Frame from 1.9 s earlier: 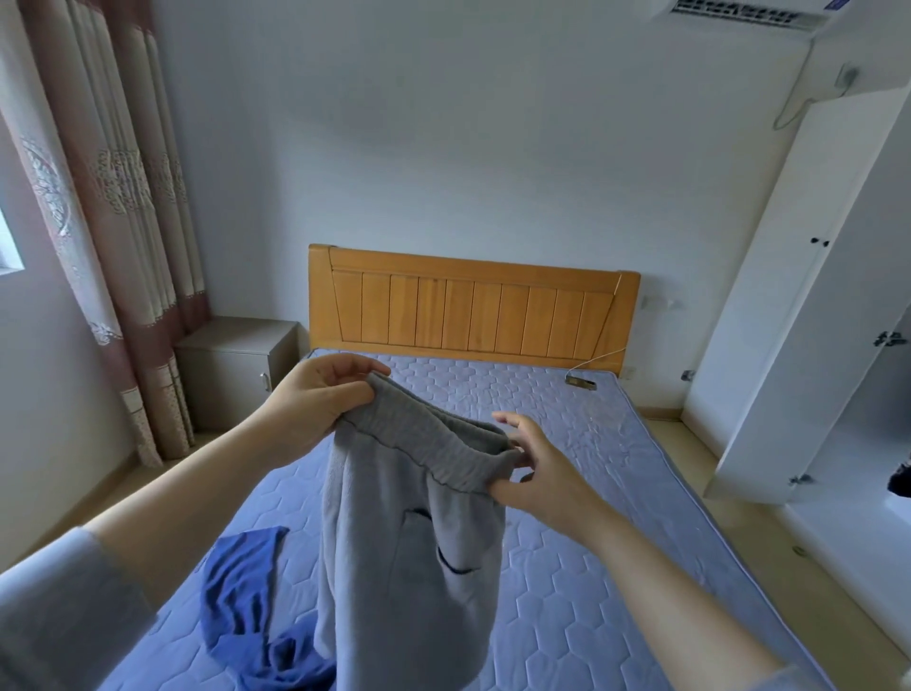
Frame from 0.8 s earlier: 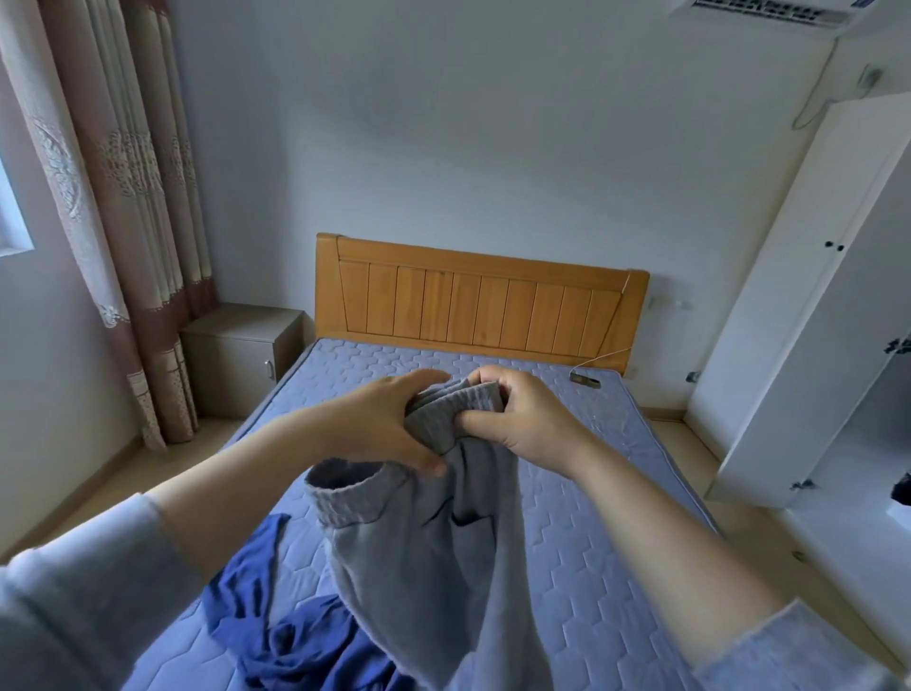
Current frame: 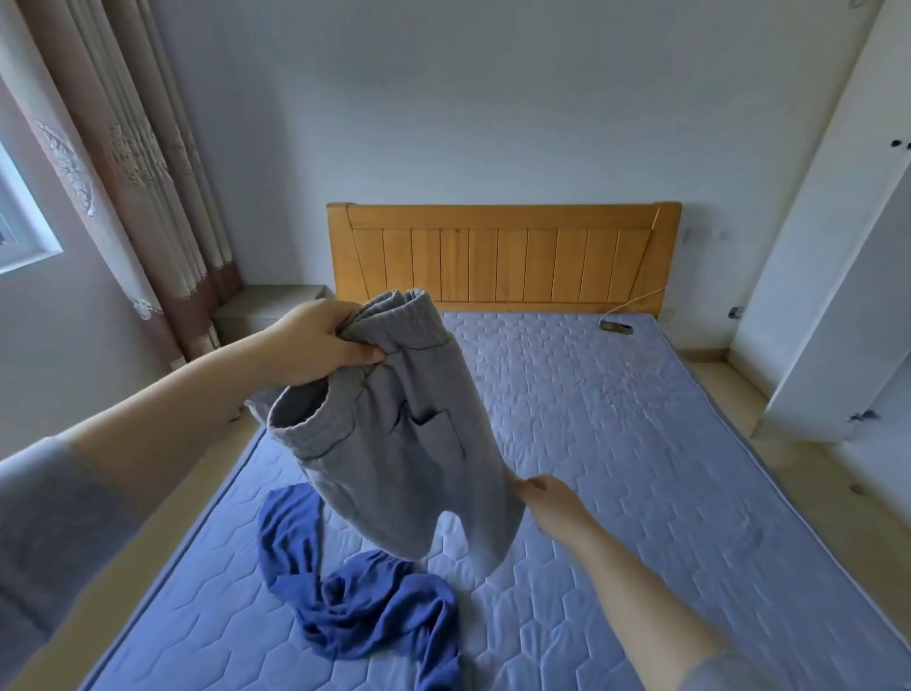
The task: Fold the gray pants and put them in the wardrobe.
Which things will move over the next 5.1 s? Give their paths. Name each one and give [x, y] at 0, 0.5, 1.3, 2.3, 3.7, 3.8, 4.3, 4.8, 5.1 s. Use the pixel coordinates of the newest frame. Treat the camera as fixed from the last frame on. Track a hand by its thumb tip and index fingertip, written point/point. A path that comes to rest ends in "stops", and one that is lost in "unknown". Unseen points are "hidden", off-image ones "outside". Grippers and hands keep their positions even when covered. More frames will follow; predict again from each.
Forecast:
gray pants: [399, 435] [414, 501] outside outside outside outside outside outside outside
left hand: [383, 355]/[377, 348] [391, 396]/[385, 387] [436, 671]/[434, 669] outside outside outside outside outside outside
right hand: [510, 472]/[529, 503] [508, 539]/[500, 563] [668, 666]/[661, 639] [348, 661]/[344, 651] outside outside outside outside outside

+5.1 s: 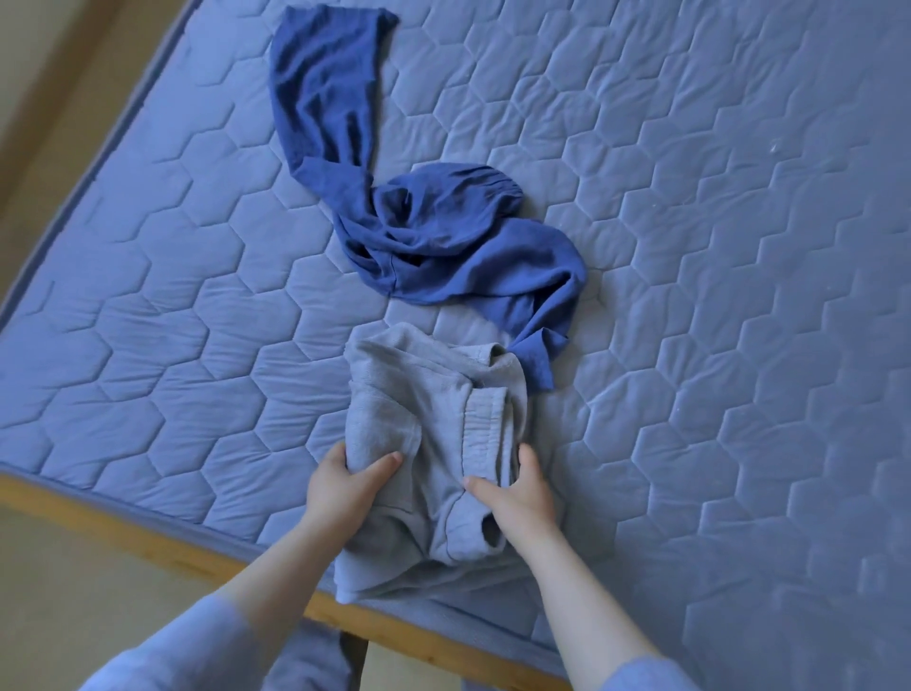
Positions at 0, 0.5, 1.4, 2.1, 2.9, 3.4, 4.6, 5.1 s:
gray pants: [430, 463] [563, 482] hidden hidden hidden hidden hidden hidden
left hand: [397, 451]/[375, 448] [511, 414]/[476, 387] unknown
right hand: [466, 478]/[505, 447] [650, 490]/[688, 440] unknown

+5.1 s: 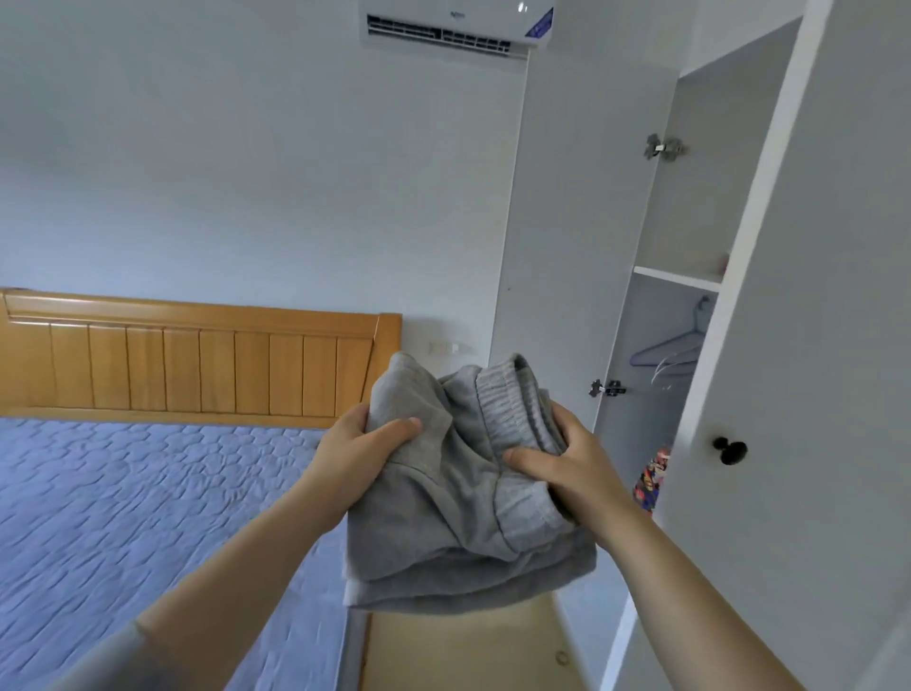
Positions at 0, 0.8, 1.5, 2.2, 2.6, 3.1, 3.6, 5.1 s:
gray pants: [455, 492] [465, 340] [589, 280] [772, 246] [891, 211] outside outside [892, 271]
left hand: [415, 413]/[403, 409] [442, 293]/[435, 293] [578, 247]/[580, 249] [786, 206]/[798, 209] outside outside outside outside
right hand: [508, 453]/[512, 405] [491, 311]/[495, 294] [609, 266]/[628, 239] [834, 222]/[871, 174] outside outside outside outside

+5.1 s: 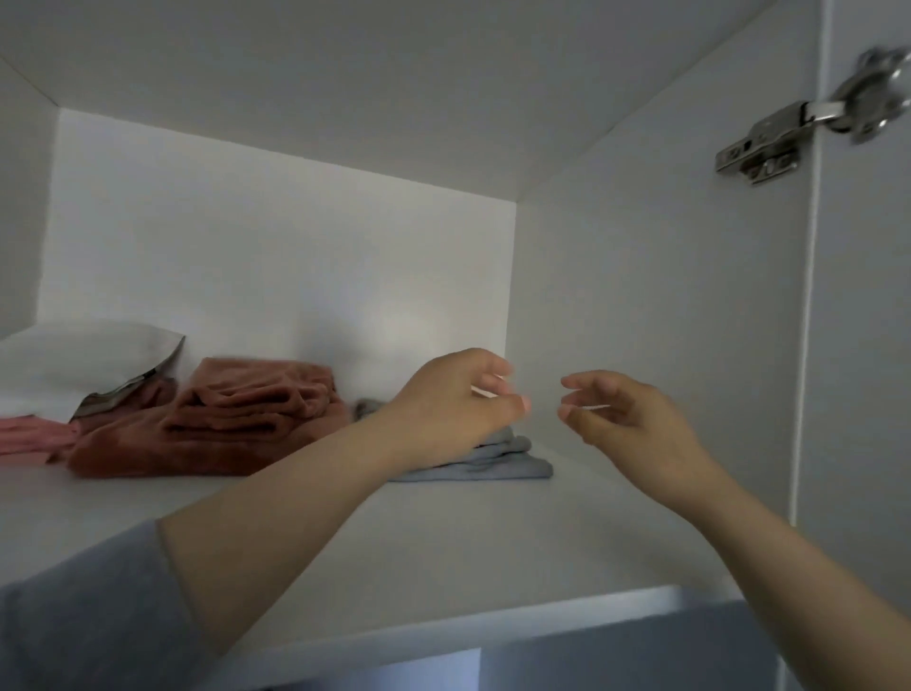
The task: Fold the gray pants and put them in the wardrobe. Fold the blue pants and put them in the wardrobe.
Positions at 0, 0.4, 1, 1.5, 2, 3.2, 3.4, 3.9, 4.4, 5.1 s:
left hand: [528, 395]/[514, 367] [716, 446]/[698, 372] unknown
right hand: [560, 408]/[559, 385] [872, 444]/[860, 403] unknown

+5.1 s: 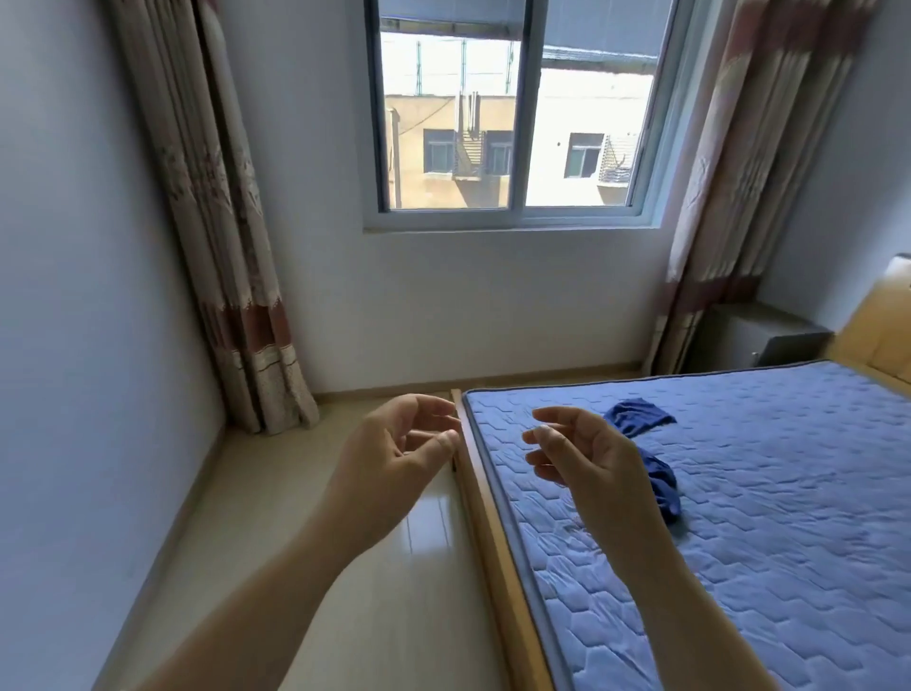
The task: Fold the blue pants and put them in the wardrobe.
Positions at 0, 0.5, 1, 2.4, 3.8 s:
blue pants: [651, 463] [651, 463] [651, 463] [651, 463] [639, 417]
left hand: [454, 436]/[459, 413] [504, 346]/[509, 332] [516, 309]/[521, 301] [604, 367]/[609, 366] [624, 426]/[627, 426]
right hand: [539, 433]/[535, 420] [567, 355]/[565, 348] [564, 327]/[562, 324] [629, 418]/[628, 417] [649, 472]/[646, 467]

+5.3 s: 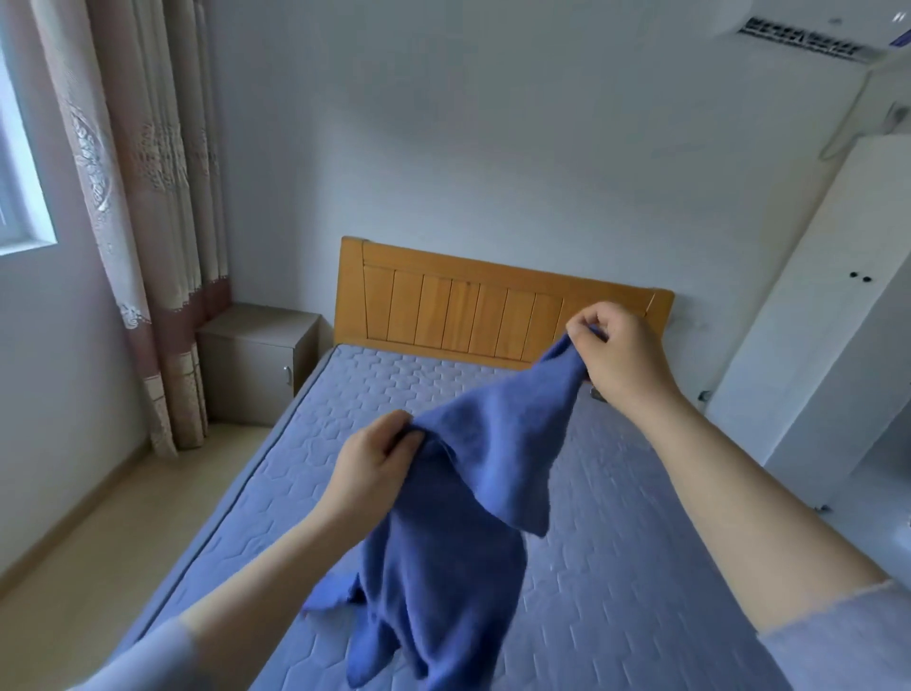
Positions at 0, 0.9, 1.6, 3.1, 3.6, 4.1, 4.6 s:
blue pants: [448, 520] [440, 508] [398, 550] [410, 539] [452, 545] [407, 522] [372, 469]
left hand: [411, 437]/[407, 452] [472, 402]/[452, 419] [476, 405]/[473, 412] [348, 341]/[348, 332] [442, 494]/[401, 483] [407, 334]/[421, 338] [403, 287]/[409, 287]
right hand: [571, 323]/[564, 328] [551, 345]/[535, 356] [467, 435]/[449, 433] [481, 427]/[462, 458] [465, 335]/[453, 353] [474, 371]/[460, 373] [401, 472]/[430, 474]

